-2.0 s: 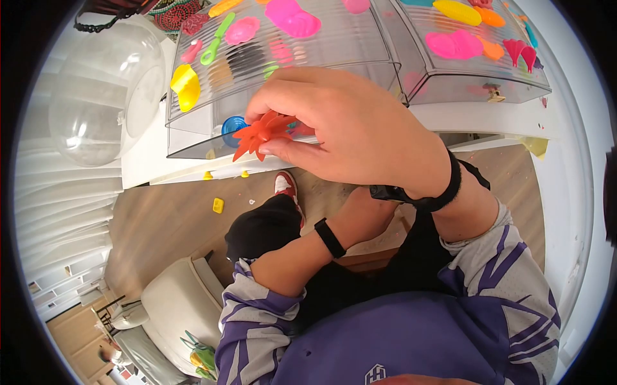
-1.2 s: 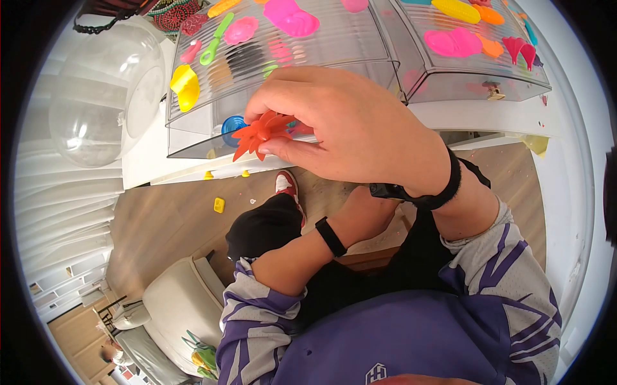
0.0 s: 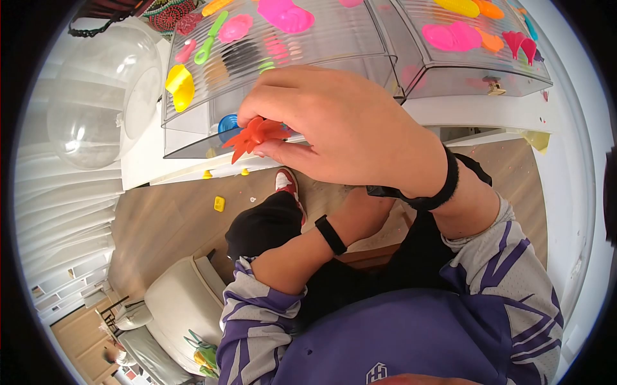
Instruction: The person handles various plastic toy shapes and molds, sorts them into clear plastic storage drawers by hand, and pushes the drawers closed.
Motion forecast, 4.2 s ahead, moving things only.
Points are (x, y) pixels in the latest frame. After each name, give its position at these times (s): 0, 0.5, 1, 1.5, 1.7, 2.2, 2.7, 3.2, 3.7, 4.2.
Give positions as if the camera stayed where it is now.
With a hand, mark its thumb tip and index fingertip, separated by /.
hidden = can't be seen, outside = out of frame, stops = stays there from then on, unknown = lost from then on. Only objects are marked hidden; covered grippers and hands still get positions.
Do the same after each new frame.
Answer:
left hand: (382, 203)/(391, 196) (381, 206)/(387, 200) (381, 203)/(392, 186) (390, 201)/(399, 185) (385, 203)/(398, 181) (384, 203)/(394, 185) (387, 202)/(399, 186) (383, 203)/(393, 186) stops
right hand: (271, 146)/(260, 124) (268, 143)/(265, 129) (277, 143)/(264, 125) (269, 145)/(272, 126) stops

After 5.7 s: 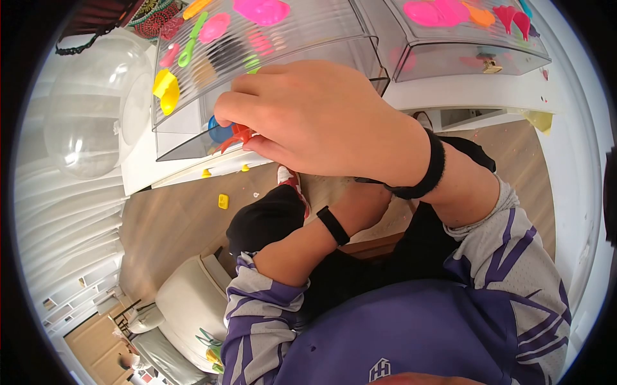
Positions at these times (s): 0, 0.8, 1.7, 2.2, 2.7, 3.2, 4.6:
red-orange plastic flower: (240, 135) (239, 135) (215, 77) (234, 16) (253, 5) (241, 13) (224, 62)
left hand: (384, 194)/(396, 176) (391, 192)/(400, 176) (384, 191)/(390, 187) stops
right hand: (251, 133)/(246, 118) (249, 135)/(248, 119) (232, 100)/(210, 58) (242, 47)/outside (250, 38)/outside (245, 38)/outside (232, 55)/(226, 41)

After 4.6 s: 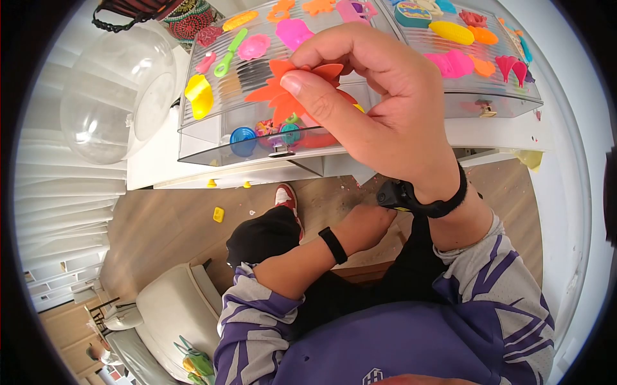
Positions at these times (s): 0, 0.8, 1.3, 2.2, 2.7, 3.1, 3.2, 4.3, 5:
red-orange plastic flower: (289, 89) (289, 103) (285, 115) (284, 121) (284, 122) (284, 122) (285, 122) (285, 126) (286, 129)
right hand: (296, 84)/(296, 72) (284, 104)/(287, 86) (278, 116)/(287, 101) (277, 129)/(290, 117) (276, 130)/(289, 118) (277, 132)/(289, 120) (276, 132)/(289, 120) (278, 138)/(285, 125) (283, 140)/(287, 129)

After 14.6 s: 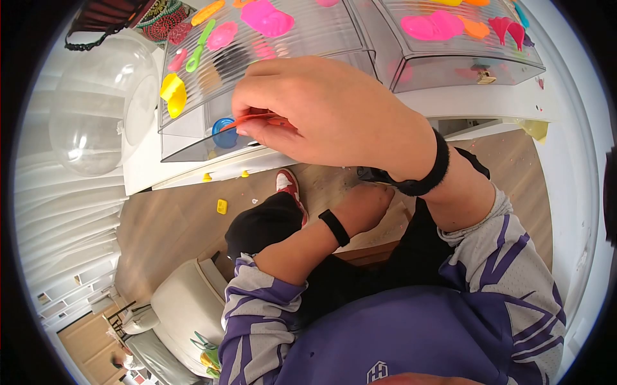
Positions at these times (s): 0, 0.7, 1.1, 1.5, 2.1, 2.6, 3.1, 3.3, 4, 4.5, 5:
red-orange plastic flower: (254, 116) (253, 116) (253, 116) (253, 116) (251, 115) (250, 115) (248, 115) (246, 116) (238, 117) (232, 118) (232, 120)
left hand: (381, 202)/(386, 196) (382, 202)/(386, 197) (382, 202)/(386, 197) (381, 203)/(386, 196) (382, 203)/(385, 197) (382, 203)/(385, 196) (381, 202)/(384, 197) (381, 203)/(383, 197) (380, 205)/(381, 202) stops

